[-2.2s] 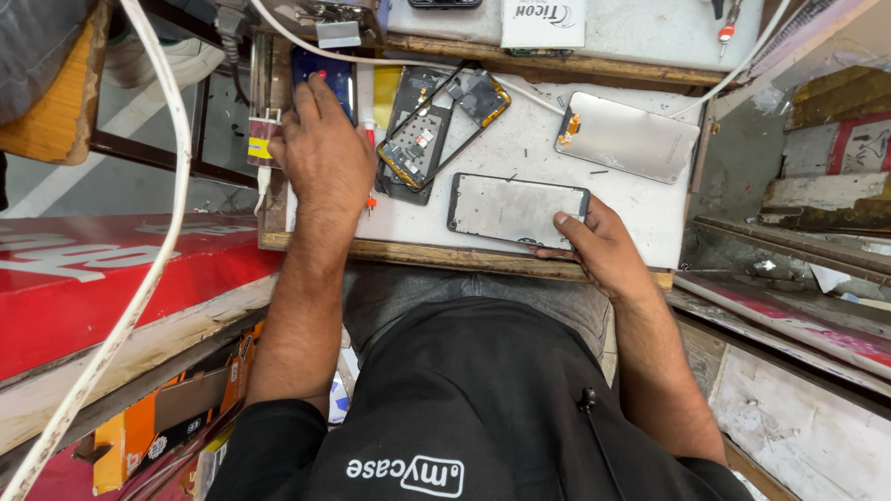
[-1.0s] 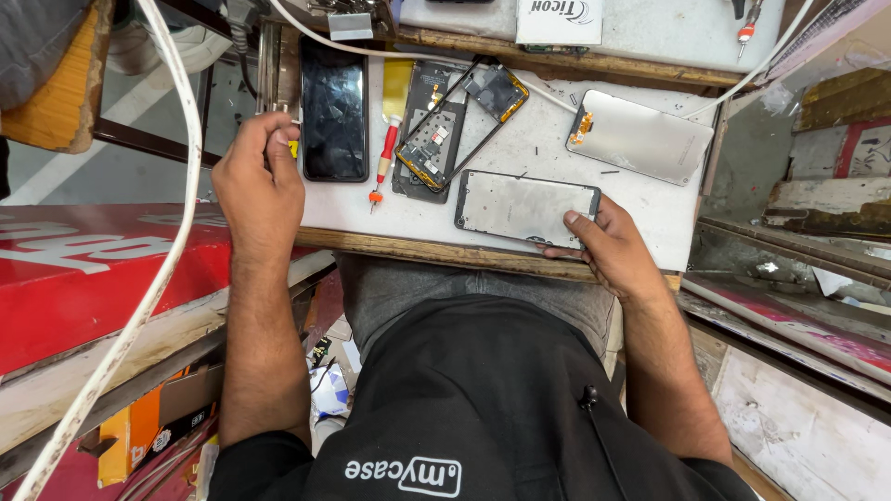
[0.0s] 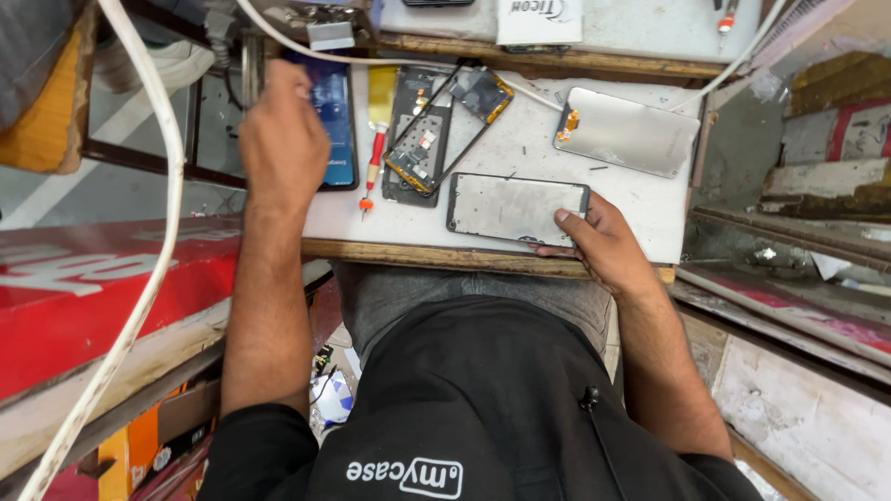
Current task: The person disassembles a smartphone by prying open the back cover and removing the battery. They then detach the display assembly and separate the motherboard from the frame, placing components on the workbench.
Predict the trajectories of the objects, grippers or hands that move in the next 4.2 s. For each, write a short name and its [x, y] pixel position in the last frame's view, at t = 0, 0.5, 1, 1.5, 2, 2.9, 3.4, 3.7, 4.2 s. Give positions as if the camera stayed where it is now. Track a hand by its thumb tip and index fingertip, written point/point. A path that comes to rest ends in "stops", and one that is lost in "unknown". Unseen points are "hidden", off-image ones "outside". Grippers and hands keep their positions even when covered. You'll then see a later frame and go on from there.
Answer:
silver phone midframe with black rim: [518, 210] [515, 210] [516, 191] stops
left hand: [304, 82]/[304, 76] [393, 176]/[410, 154] [548, 187]/[552, 172] [561, 156]/[564, 141] [564, 158]/[566, 147] [563, 149]/[563, 132] [564, 173]/[571, 158] [573, 177]/[577, 161] [571, 191]/[573, 182]
right hand: [563, 211]/[549, 197] [563, 211]/[546, 196] [561, 200]/[548, 177] [547, 212]/[556, 153] [543, 211]/[557, 150] stops

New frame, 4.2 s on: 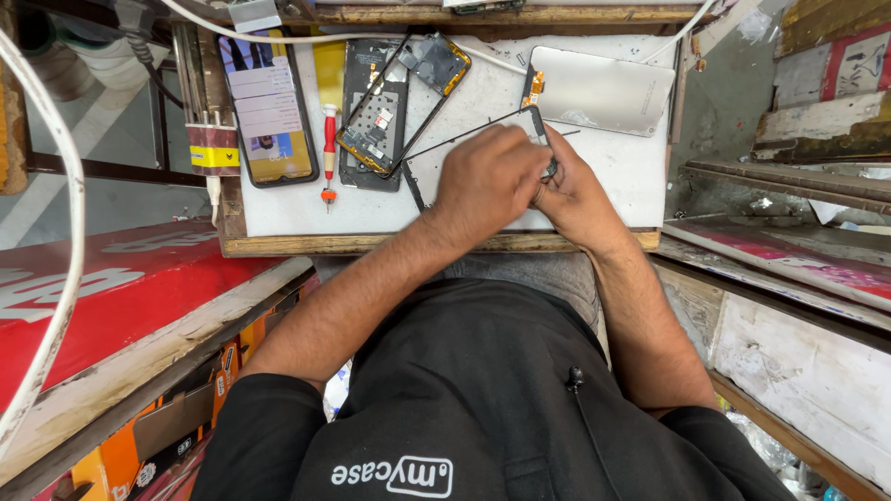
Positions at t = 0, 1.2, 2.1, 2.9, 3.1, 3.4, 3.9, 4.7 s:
silver phone midframe with black rim: [479, 161] [500, 158] stops
left hand: [541, 161]/[542, 151] [527, 121]/[520, 110] [518, 91]/[515, 71] [537, 101]/[537, 83] [568, 142]/[568, 124] [563, 140]/[565, 127] [565, 136]/[566, 124] [569, 131]/[571, 120]
right hand: [513, 178]/[522, 113] [546, 142]/[534, 101] [516, 149]/[528, 106] [515, 146]/[528, 101] [515, 143]/[526, 125] stops

